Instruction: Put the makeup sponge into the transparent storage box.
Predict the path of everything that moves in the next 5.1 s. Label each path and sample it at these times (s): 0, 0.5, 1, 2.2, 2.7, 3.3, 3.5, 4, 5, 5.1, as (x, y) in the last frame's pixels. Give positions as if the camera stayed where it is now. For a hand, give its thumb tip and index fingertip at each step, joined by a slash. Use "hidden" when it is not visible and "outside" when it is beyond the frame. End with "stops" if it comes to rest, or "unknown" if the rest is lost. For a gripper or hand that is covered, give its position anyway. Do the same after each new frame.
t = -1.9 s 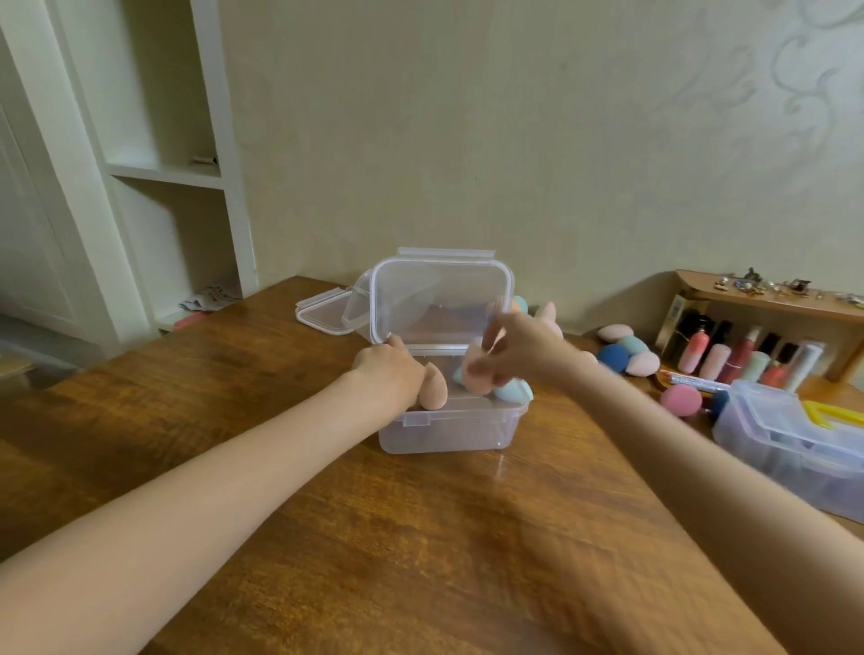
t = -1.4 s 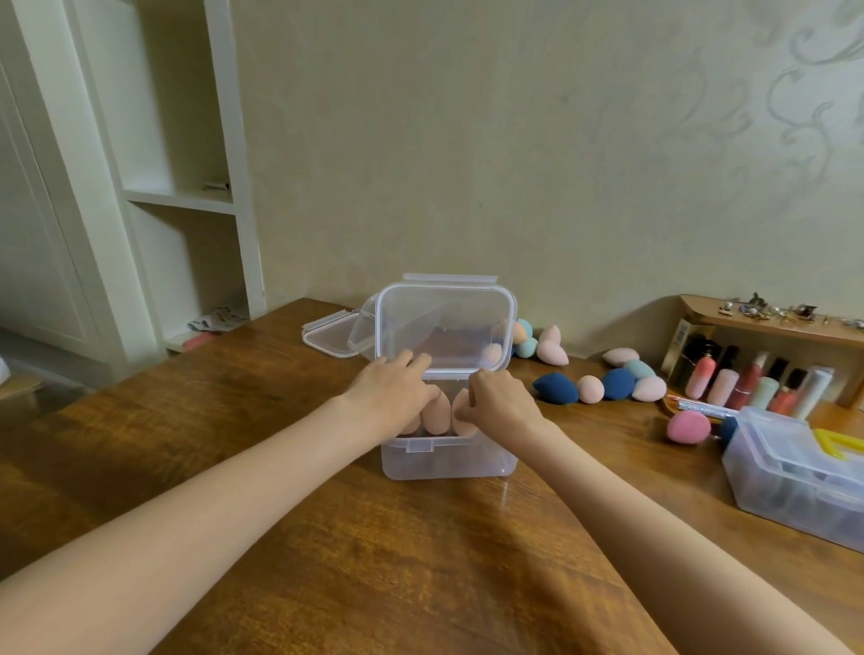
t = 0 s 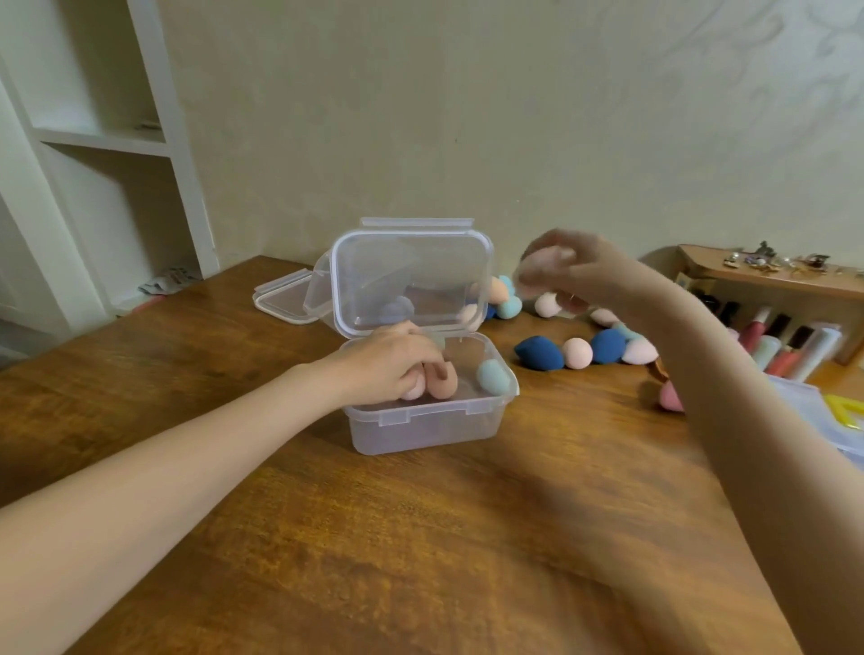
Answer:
pale pink makeup sponge: (413, 386) (412, 385) (411, 389) hidden (407, 380) (406, 375) (406, 374) (405, 370) (426, 374) (427, 375)
pale pink makeup sponge: (541, 269) (466, 371) stops
pale pink makeup sponge: (547, 305) (547, 305) (547, 305) (453, 316) (393, 356) (373, 395) (374, 395) (406, 419) stops
pale pink makeup sponge: (468, 315) (468, 315) (468, 315) (468, 315) (468, 315) (468, 315) (468, 315) (474, 312) (434, 399) (433, 403)
left hand: (419, 372)/(449, 371) (414, 375)/(449, 373) (423, 371)/(453, 357) (420, 367)/(446, 350) (366, 349)/(394, 336) (397, 362)/(414, 335) (383, 366)/(417, 340) (381, 366)/(427, 345) (411, 371)/(423, 361) (415, 376)/(438, 355)
right hand: (519, 276)/(517, 263) (472, 362)/(472, 355) (472, 338)/(470, 326) (443, 314)/(453, 315) (386, 356)/(409, 348) (361, 385)/(387, 377) (371, 377)/(397, 377) (487, 311)/(473, 302) (439, 398)/(435, 393) (437, 394)/(439, 387)

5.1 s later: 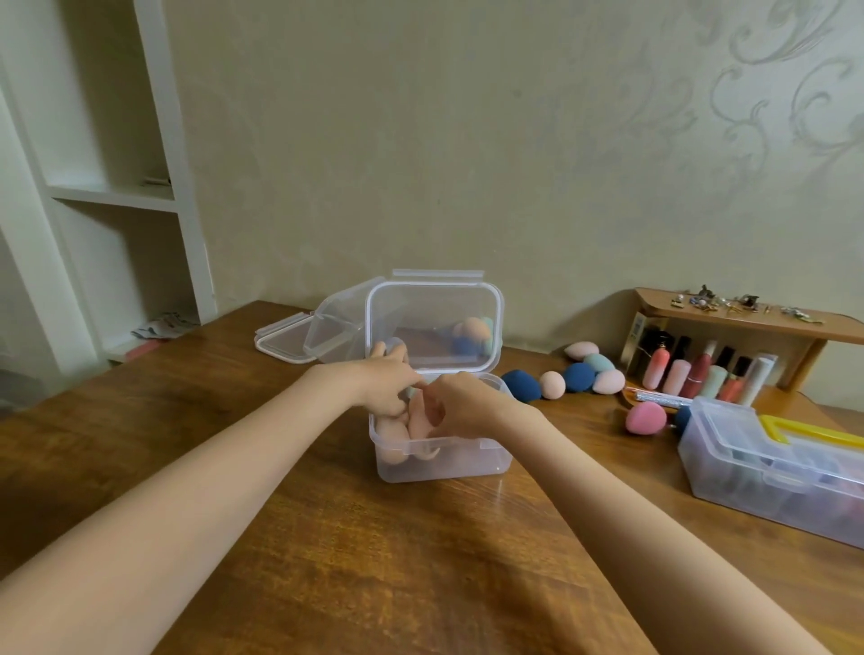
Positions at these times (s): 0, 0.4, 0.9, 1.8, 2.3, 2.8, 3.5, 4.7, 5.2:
pale pink makeup sponge: (424, 432) (425, 437) (425, 438) (444, 435) stops
pale pink makeup sponge: (552, 385) (552, 385) (564, 350) (458, 430) (470, 436) (469, 440) (470, 435) stops
pale pink makeup sponge: (582, 350) (582, 350) (582, 350) (582, 350) hidden hidden (500, 412) (499, 427) (499, 427)
pale pink makeup sponge: (609, 382) (609, 382) (609, 382) (609, 382) (609, 382) (609, 382) (609, 382) (608, 383) (598, 342)
left hand: (407, 407)/(427, 388) (424, 417)/(429, 382) (421, 414)/(425, 382) (449, 405)/(437, 385) (467, 426)/(450, 374) (462, 428)/(447, 375) (452, 406)/(453, 378) (504, 408)/(493, 383) (501, 405)/(493, 377)
right hand: (427, 423)/(429, 416) (510, 342)/(514, 339) (555, 350)/(555, 340) (457, 426)/(459, 420) (568, 350)/(565, 351) (569, 342)/(577, 343) (489, 395)/(511, 403) (623, 388)/(607, 380) (581, 339)/(590, 332)

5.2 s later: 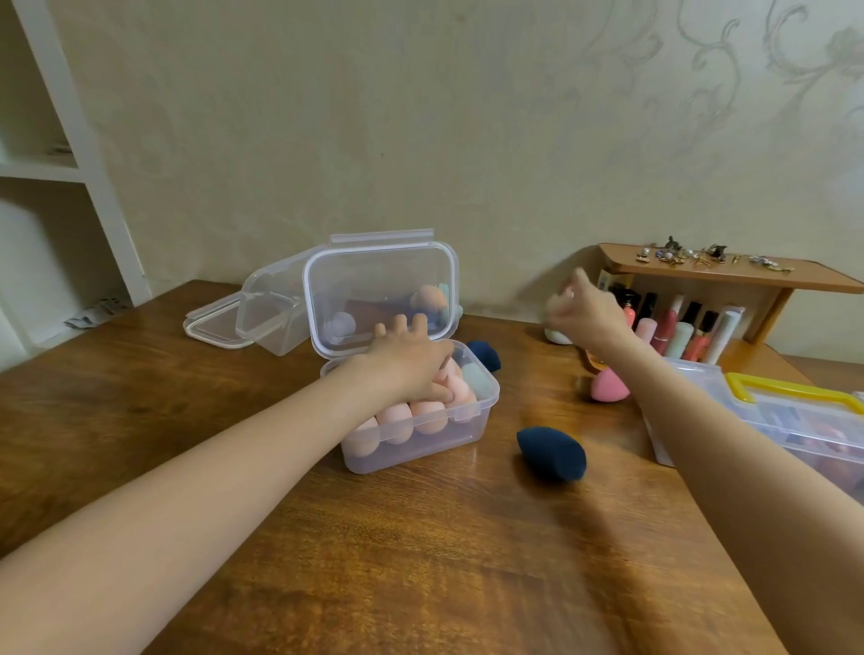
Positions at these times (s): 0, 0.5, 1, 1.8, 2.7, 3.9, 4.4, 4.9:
clear hinged storage box: (406, 401) (415, 404) (415, 404) (355, 413) stops
pale pink makeup sponge: (396, 423) (396, 423) (396, 423) (396, 423) (351, 425) hidden (320, 411) (321, 408)
pale pink makeup sponge: (429, 416) (388, 431) stops
pale pink makeup sponge: (559, 305) (419, 378) (393, 410) (317, 414) hidden hidden (284, 427) (284, 427)
peach orange makeup sponge: (429, 298) (429, 298) (429, 298) hidden (376, 344) (369, 440) (346, 450) (346, 450)
left hand: (454, 382)/(446, 351) (399, 390)/(406, 364) (381, 415)/(376, 387) (329, 417)/(325, 394) (371, 399)/(358, 394) (352, 389)/(350, 381) (341, 406)/(329, 395) (336, 394)/(332, 380)
right hand: (541, 304)/(551, 295) (404, 356)/(418, 392) (393, 408)/(387, 406) (408, 309)/(395, 322) (369, 342)/(369, 342) (351, 421)/(363, 412) (441, 291)/(428, 294) (421, 298)/(416, 296)

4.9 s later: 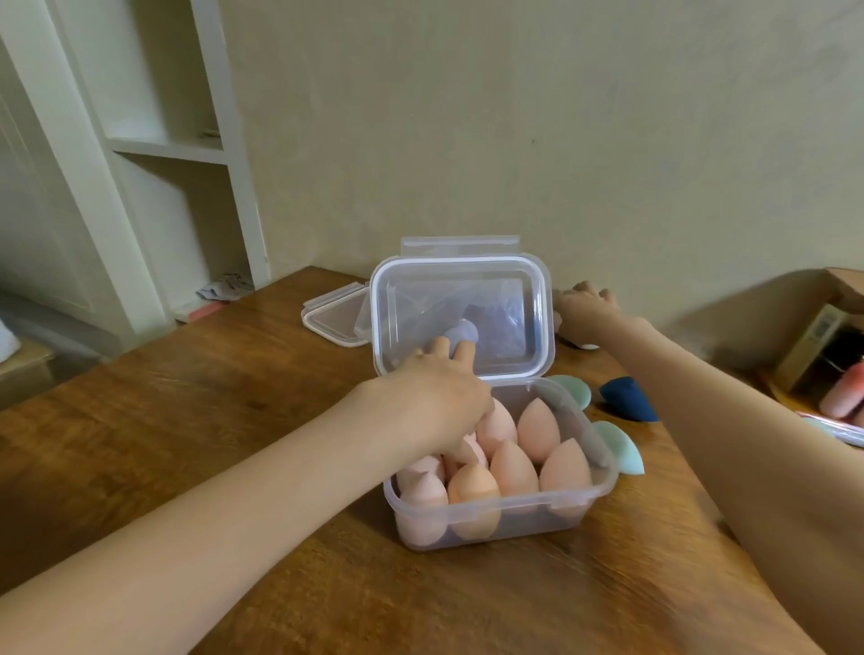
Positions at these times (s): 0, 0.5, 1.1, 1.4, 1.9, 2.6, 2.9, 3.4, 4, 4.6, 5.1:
clear hinged storage box: (489, 452) (489, 452) (489, 452) (489, 452) (489, 452) (489, 452) (489, 452) (489, 452) (484, 443) (487, 467) (555, 363)
pale pink makeup sponge: (537, 429) (537, 429) (542, 435) (544, 439) (548, 444) (551, 445) (552, 446) (552, 446) (552, 446) hidden hidden
pale pink makeup sponge: (555, 320) (591, 350) (495, 448) (508, 449) (519, 468) (519, 468) (519, 468) (522, 466) (509, 461) hidden hidden
left hand: (470, 429)/(468, 413) (520, 462)/(491, 440) (494, 478)/(461, 474) (487, 480)/(502, 448) (495, 484)/(496, 454) (499, 488)/(526, 464) (465, 411)/(483, 379) (483, 474)/(487, 461) (388, 257)/(396, 261) (455, 506)/(435, 458) (543, 390)/(513, 359)
right hand: (555, 313)/(546, 309) (574, 375)/(563, 346) (493, 477)/(492, 478) (513, 493)/(494, 472) (556, 432)/(551, 434) (530, 447)/(531, 445) (538, 413)/(540, 401) (519, 431)/(502, 427) (567, 260)/(560, 275) (534, 519)/(540, 441) (652, 408)/(667, 323)

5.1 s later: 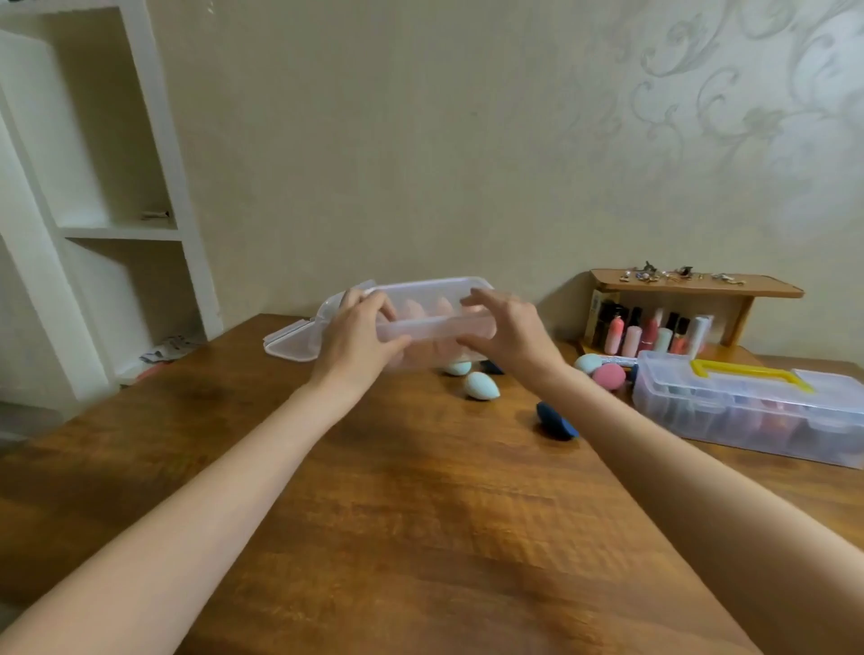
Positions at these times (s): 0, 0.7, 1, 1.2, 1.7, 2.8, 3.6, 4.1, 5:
clear hinged storage box: (432, 324) (719, 346) stops
clear hinged storage box: (308, 335) (308, 335) (308, 335) (379, 298) (353, 299) (389, 381) (410, 374) stops
lavender makeup sponge: (390, 340) (390, 340) (390, 340) (390, 340) (386, 342) (387, 337) (386, 391) stops
hot pink makeup sponge: (609, 377) (609, 377) (609, 377) (609, 377) (609, 377) (609, 377) (609, 377) (541, 380) (413, 387)
left hand: (419, 327)/(403, 315) (693, 334)/(683, 300) (490, 321)/(486, 288) (376, 313)/(368, 291) (351, 297)/(328, 290) (380, 421)/(380, 419) (387, 377)/(398, 359) (382, 381)/(397, 353) (382, 378)/(394, 365)
right hand: (469, 330)/(474, 292) (720, 330)/(713, 305) (532, 330)/(518, 313) (473, 342)/(454, 328) (392, 345)/(374, 328) (384, 343)/(389, 331) (385, 398)/(388, 389) (553, 333)/(552, 335) (413, 385)/(414, 373)

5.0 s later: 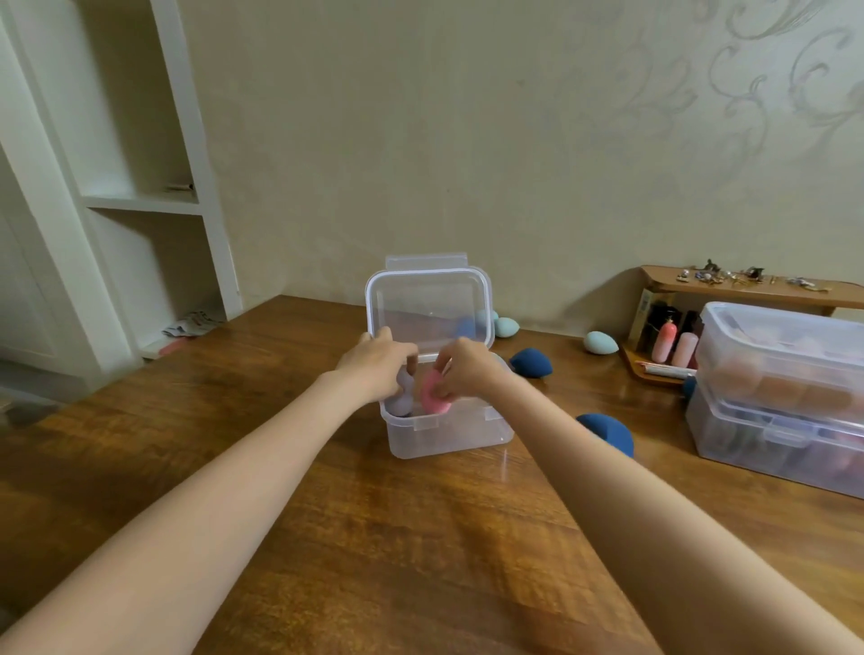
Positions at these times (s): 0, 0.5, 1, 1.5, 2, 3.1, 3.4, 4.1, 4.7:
hot pink makeup sponge: (433, 392) (417, 385) (408, 378) (412, 377) (412, 387) (414, 392) (416, 392) (419, 385) (421, 386)
mint green makeup sponge: (485, 362) (485, 362) (485, 362) (479, 360) (438, 378) (439, 389) (439, 390) (445, 378) (445, 376)
mint green makeup sponge: (515, 391) (515, 391) (515, 391) (515, 391) hidden (508, 324) (474, 387) (469, 371) (470, 370)
mint green makeup sponge: (486, 317) (486, 317) (486, 317) (486, 317) (486, 317) (486, 317) (486, 317) (486, 317) (495, 302)
left hand: (400, 380)/(413, 366) (413, 376)/(416, 346) (410, 367)/(401, 341) (413, 366)/(403, 343) (412, 374)/(404, 346) (418, 375)/(441, 376) (412, 378)/(434, 369) (421, 356)/(471, 342) (421, 343)/(476, 336)
right hand: (434, 390)/(434, 376) (418, 380)/(423, 361) (519, 322)/(511, 325) (481, 351)/(480, 343) (445, 386)/(443, 361) (513, 329)/(511, 310) (475, 364)/(471, 371) (529, 305)/(518, 306) (488, 302)/(485, 292)

